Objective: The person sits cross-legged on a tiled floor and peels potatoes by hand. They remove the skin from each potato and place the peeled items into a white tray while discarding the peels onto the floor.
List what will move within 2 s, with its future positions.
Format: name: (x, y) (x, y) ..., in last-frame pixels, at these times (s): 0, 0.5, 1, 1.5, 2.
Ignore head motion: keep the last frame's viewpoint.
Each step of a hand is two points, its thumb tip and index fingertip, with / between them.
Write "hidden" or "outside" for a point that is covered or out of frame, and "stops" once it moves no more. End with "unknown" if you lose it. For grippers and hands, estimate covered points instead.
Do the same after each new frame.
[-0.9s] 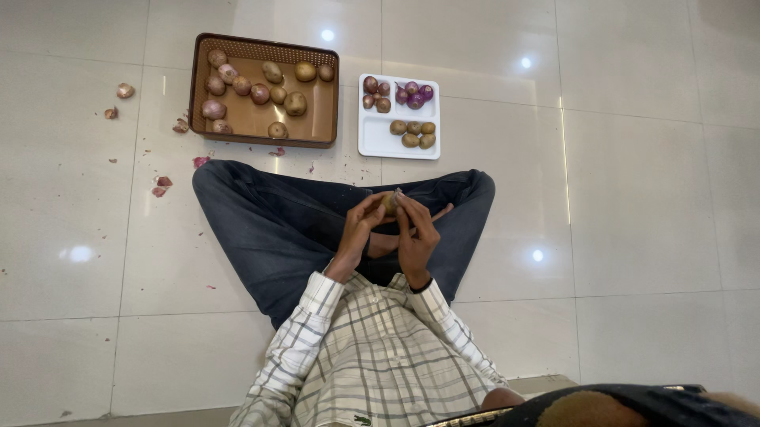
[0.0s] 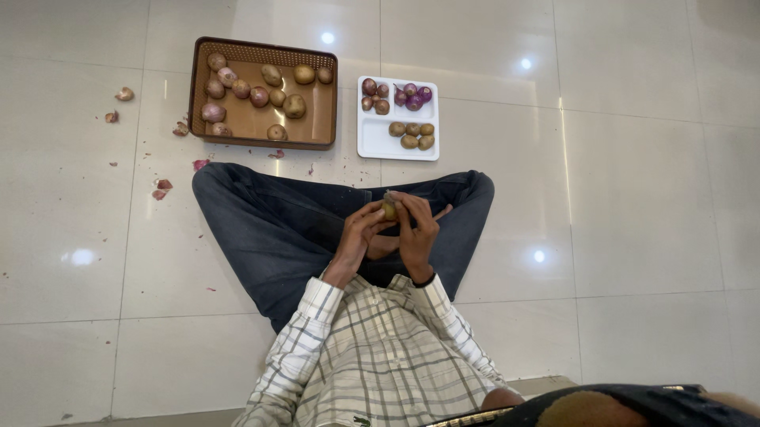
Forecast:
right hand: (396, 204)/(395, 194) (384, 215)/(382, 204) (393, 206)/(391, 191) (386, 205)/(385, 190) (386, 204)/(384, 189)

